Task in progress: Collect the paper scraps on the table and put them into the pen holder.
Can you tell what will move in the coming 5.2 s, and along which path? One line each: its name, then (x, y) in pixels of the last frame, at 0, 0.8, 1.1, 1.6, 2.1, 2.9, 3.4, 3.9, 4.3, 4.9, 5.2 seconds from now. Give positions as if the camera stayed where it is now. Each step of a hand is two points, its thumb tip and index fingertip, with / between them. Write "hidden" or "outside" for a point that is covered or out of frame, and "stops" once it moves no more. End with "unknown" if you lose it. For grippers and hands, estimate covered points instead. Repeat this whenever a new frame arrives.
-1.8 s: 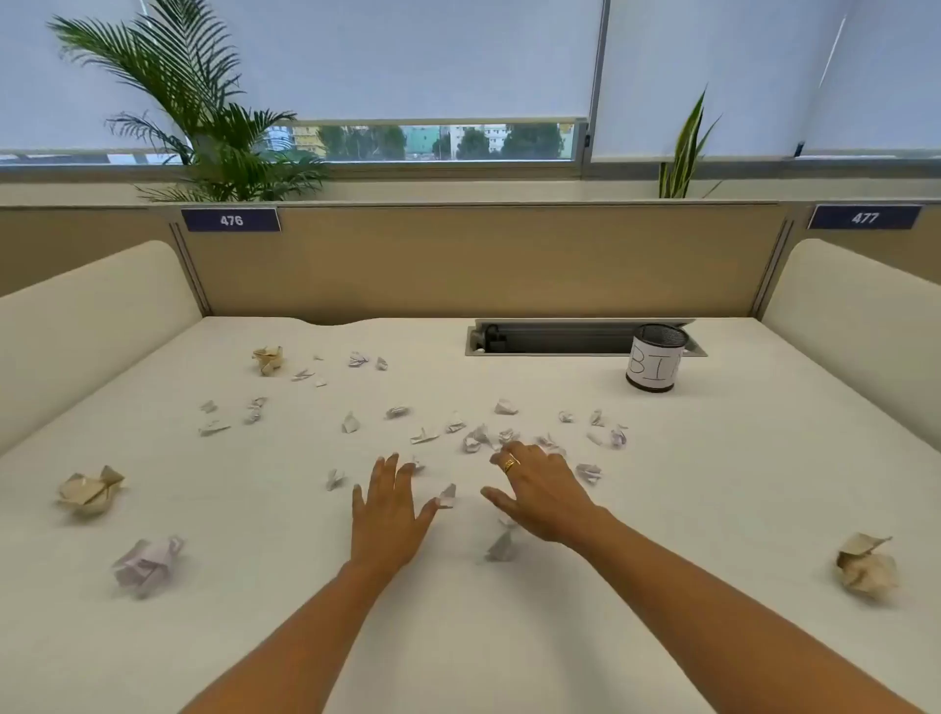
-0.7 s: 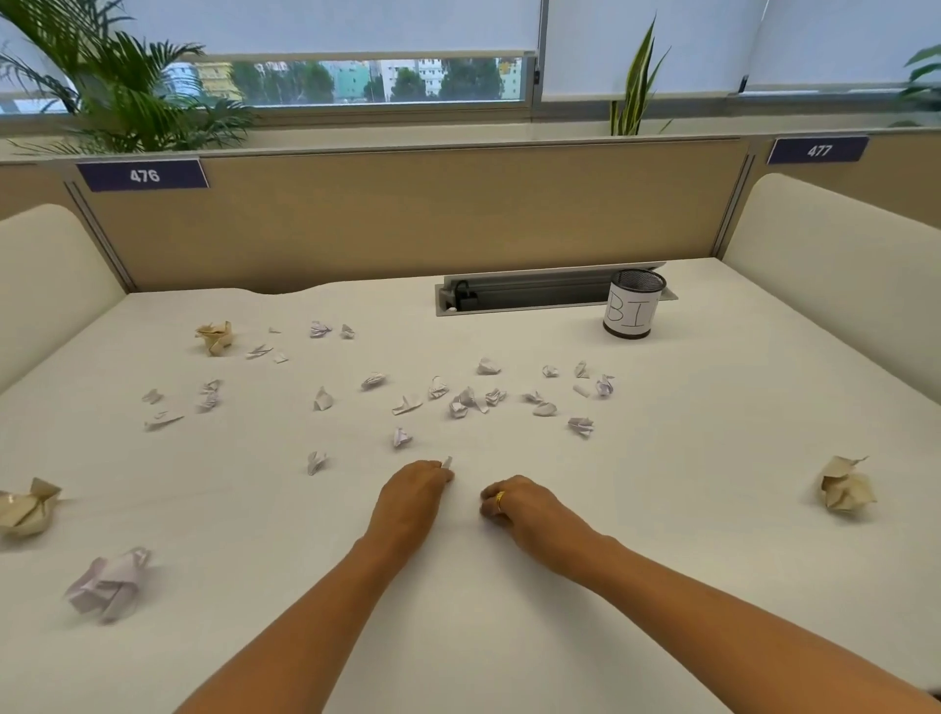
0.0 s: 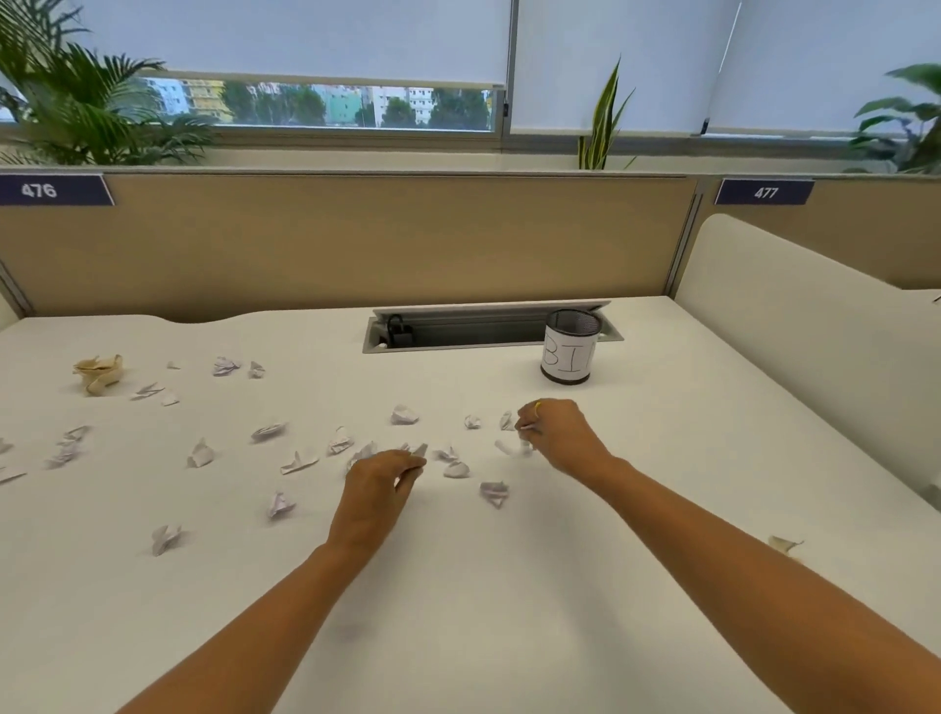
small white paper scrap: (419, 452) (478, 352) (540, 313) hidden hidden hidden hidden hidden hidden hidden hidden
crumpled lilac paper scrap: (526, 446) (526, 446) (526, 446) (526, 446) (526, 446) (517, 420) (541, 364) (562, 315) hidden hidden hidden
left hand: (416, 472)/(421, 464) (481, 355)/(480, 350) (536, 319)/(539, 319) (573, 317)/(582, 304) (490, 385)/(487, 374) (464, 435)/(448, 415) (465, 435)/(450, 419) stops
right hand: (524, 427)/(518, 423) (566, 310)/(566, 305) (601, 318)/(599, 314) (575, 385)/(571, 380) (538, 405)/(537, 403) (537, 437)/(520, 444) (538, 350)/(532, 356) (568, 300)/(570, 307) (513, 347)/(510, 348) (513, 452)/(474, 422) (515, 451)/(497, 447)

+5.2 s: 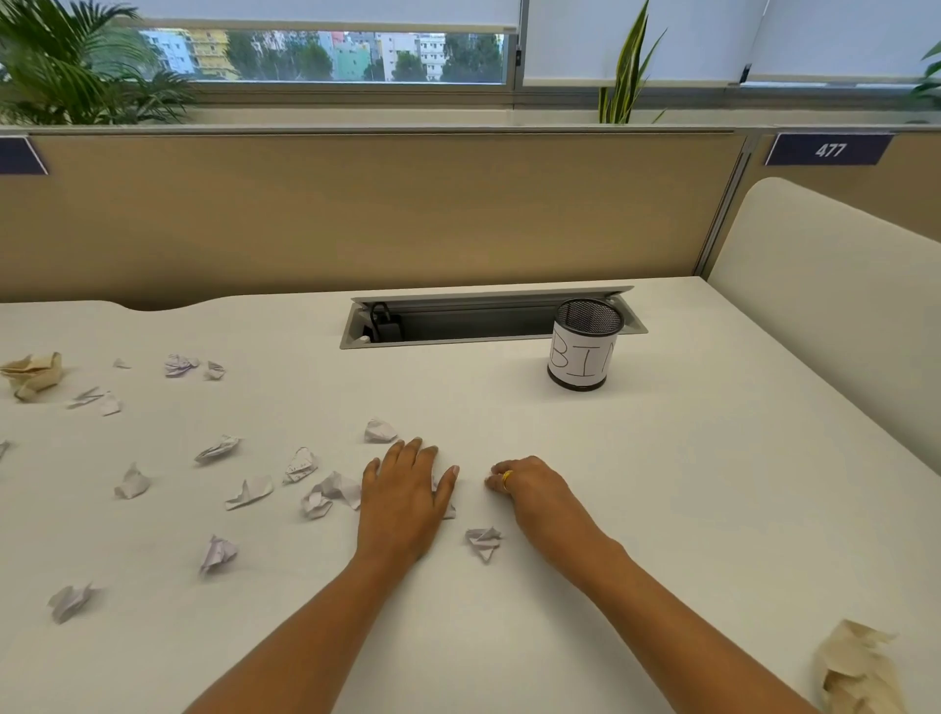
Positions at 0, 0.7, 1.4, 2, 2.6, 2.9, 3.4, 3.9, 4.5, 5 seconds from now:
crumpled white paper scrap: (484, 543) (484, 543) (484, 543) (455, 544) (425, 545) (430, 541) hidden hidden (568, 312) hidden
left hand: (448, 468)/(431, 447) (452, 468)/(431, 458) (448, 466)/(433, 446) (382, 526)/(372, 516) (379, 545)/(374, 511) (378, 544)/(374, 510) (382, 545)/(380, 512) (419, 498)/(400, 462) (421, 496)/(406, 486) (432, 489)/(408, 445)
right hand: (511, 487)/(490, 477) (587, 313)/(567, 309) (558, 370)/(547, 364) (435, 546)/(422, 492) (416, 551)/(425, 565) (434, 540)/(444, 551) (432, 553)/(413, 546) (506, 455)/(486, 447) (581, 309)/(572, 305) (568, 419)/(564, 407)

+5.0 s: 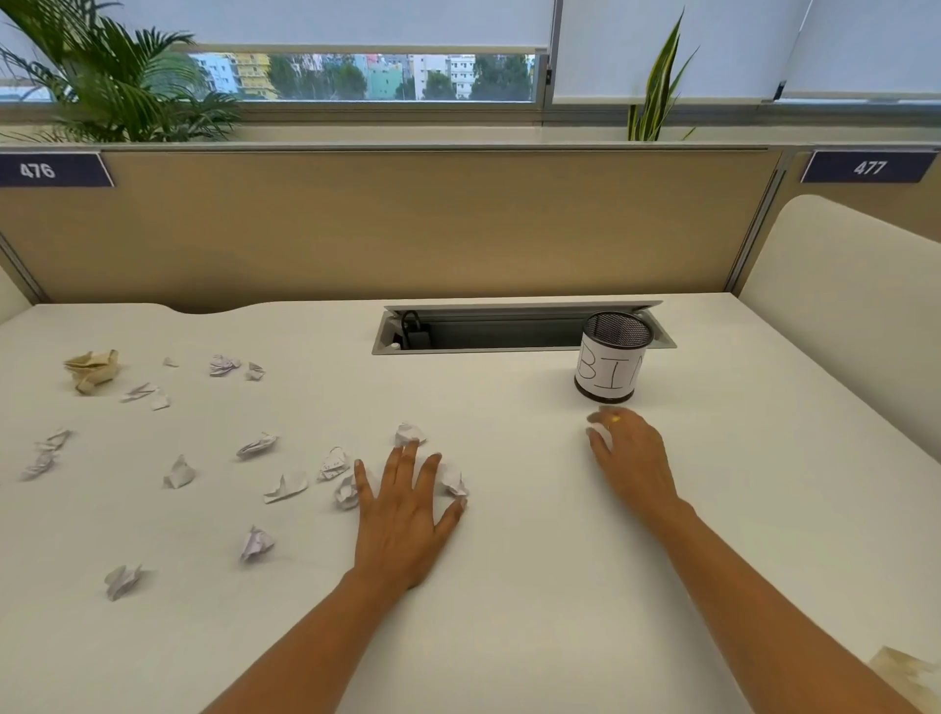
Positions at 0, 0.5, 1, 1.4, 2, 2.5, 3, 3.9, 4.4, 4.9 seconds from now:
small white paper scrap: (453, 484) (441, 460) (454, 457) (496, 405) hidden hidden hidden hidden hidden hidden
crumpled white paper wad: (347, 493) (347, 493) (347, 493) (347, 493) (347, 493) (347, 493) (347, 493) (342, 499) (388, 509) (393, 496)
left hand: (459, 492)/(437, 449) (449, 460)/(435, 419) (446, 449)/(453, 446) (495, 405)/(492, 401) (607, 321)/(615, 308) (557, 391)/(549, 371) (383, 509)/(352, 479) (341, 529)/(316, 489) (355, 526)/(334, 487) (383, 513)/(365, 481)
right hand: (595, 430)/(591, 418) (603, 441)/(601, 428) (603, 441)/(600, 430) (603, 442)/(599, 431) (603, 442)/(597, 432) (605, 442)/(601, 428) (486, 479)/(494, 458) (369, 511)/(342, 478) (410, 498)/(409, 497) (381, 498)/(393, 476)

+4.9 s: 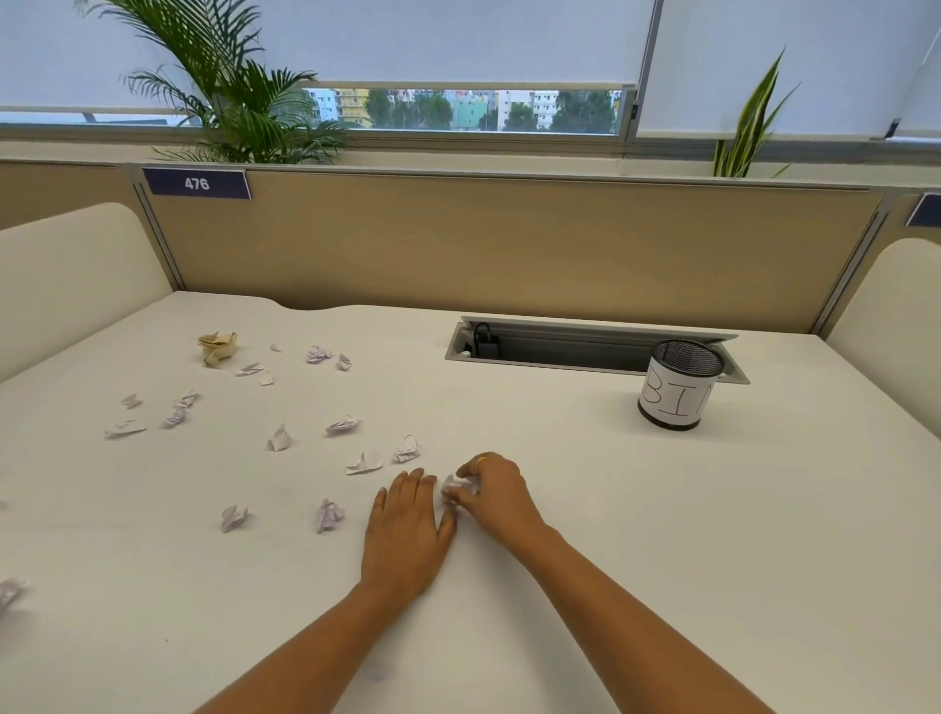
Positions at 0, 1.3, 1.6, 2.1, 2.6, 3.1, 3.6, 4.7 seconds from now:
crumpled white paper wad: (457, 484) (679, 348) hidden hidden hidden hidden hidden hidden
crumpled white paper scrap: (406, 449) (406, 449) (406, 449) (406, 449) (421, 449) (436, 450) (489, 458) hidden
left hand: (448, 497)/(433, 468) (519, 482)/(508, 450) (519, 483)/(508, 450) (518, 481)/(507, 449) (460, 467)/(431, 426) (425, 458)/(425, 433) (479, 451)/(484, 460) (680, 340)/(704, 307)
right hand: (446, 484)/(458, 468) (689, 351)/(686, 349) (683, 354)/(677, 340) (640, 410)/(627, 403) (611, 464)/(607, 445) (611, 467)/(607, 449) (614, 467)/(610, 448) (651, 473)/(650, 458)

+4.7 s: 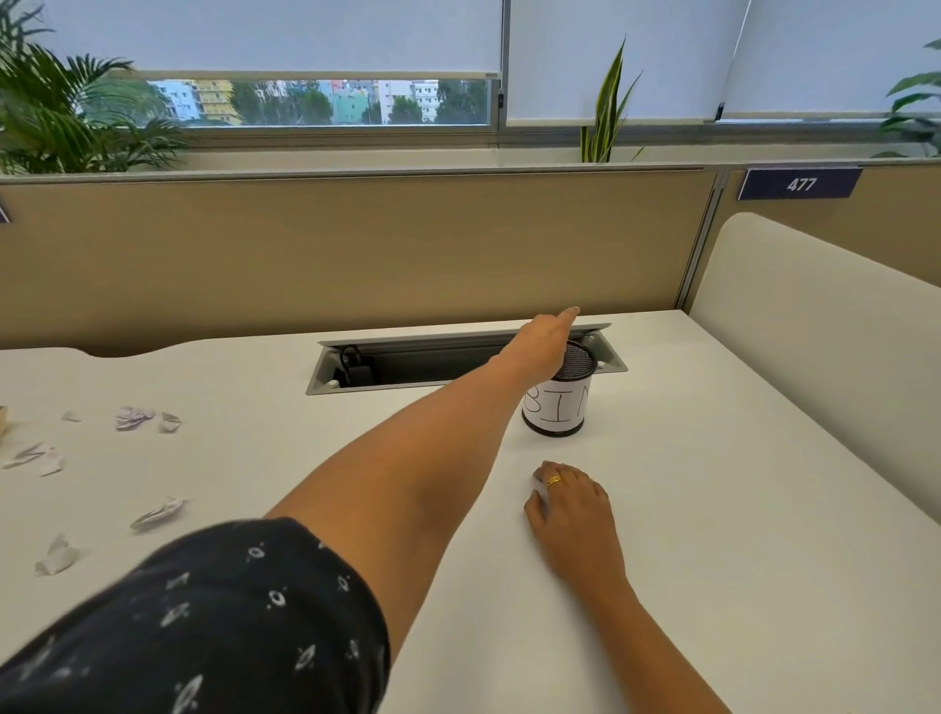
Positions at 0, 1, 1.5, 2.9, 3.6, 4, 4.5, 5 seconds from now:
crumpled lilac paper scrap: (116, 666) (116, 666) (108, 681) (555, 401) hidden hidden hidden hidden
left hand: (549, 343)/(569, 304) (77, 596)/(87, 563) outside/(7, 684) (495, 400)/(492, 390) (500, 362)/(510, 354) (328, 496)/(340, 491) (44, 613)/outside (58, 601)/outside
right hand: (538, 494)/(537, 475) (399, 551)/(388, 514) (103, 696)/(100, 624) (544, 407)/(549, 388) (579, 363)/(572, 346) (479, 444)/(468, 436) (245, 550)/(246, 522) (103, 547)/(87, 511)

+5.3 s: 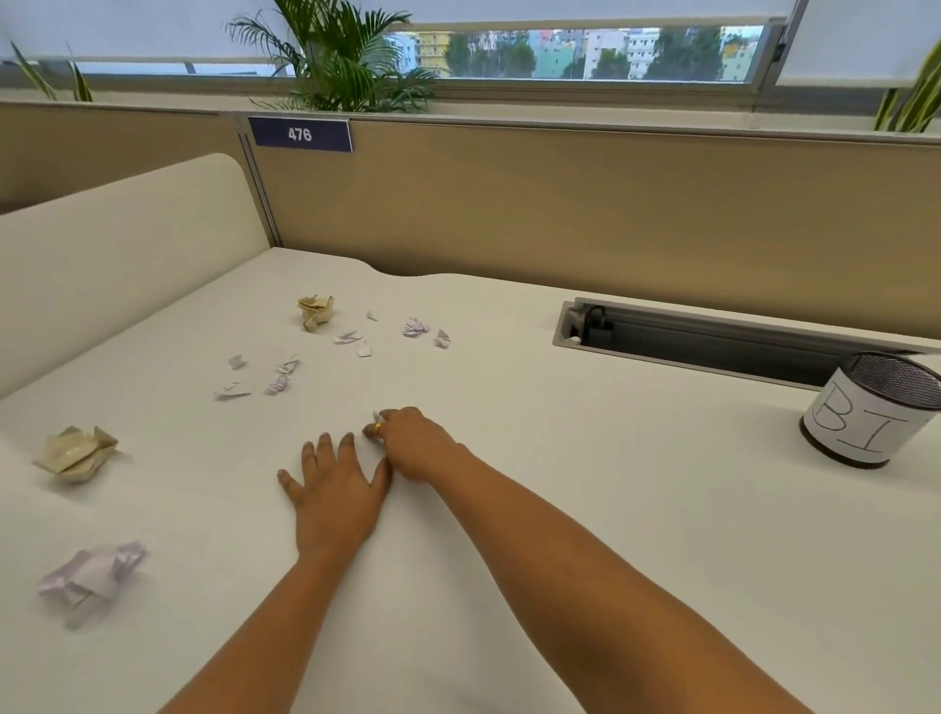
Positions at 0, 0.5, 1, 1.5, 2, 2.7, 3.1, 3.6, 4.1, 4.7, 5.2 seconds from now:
long crumpled paper scrap: hidden hidden (664, 446) (841, 385) hidden hidden hidden hidden hidden hidden hidden
crumpled white paper scrap: (378, 420) (466, 436) hidden hidden hidden hidden hidden hidden hidden hidden hidden
thin white paper scrap: (348, 337) (348, 337) (348, 337) (348, 337) (348, 337) (348, 337) (348, 337) (348, 337) (368, 352) (393, 372) (438, 421)
left hand: (384, 456)/(345, 433) (380, 459)/(346, 436) (592, 473)/(568, 438) (650, 476)/(628, 439) (652, 474)/(628, 436) (623, 480)/(597, 438) (449, 432)/(429, 405) (379, 377)/(343, 340) (377, 358)/(358, 323) (370, 370)/(381, 375) (416, 413)/(426, 414)
right hand: (391, 439)/(370, 423) (482, 447)/(480, 458) (669, 443)/(657, 433) (857, 386)/(843, 372) (893, 371)/(877, 373) (754, 375)/(751, 369) (543, 424)/(540, 401) (447, 371)/(445, 335) (402, 341)/(404, 322) (438, 374)/(427, 380) (496, 429)/(477, 414)

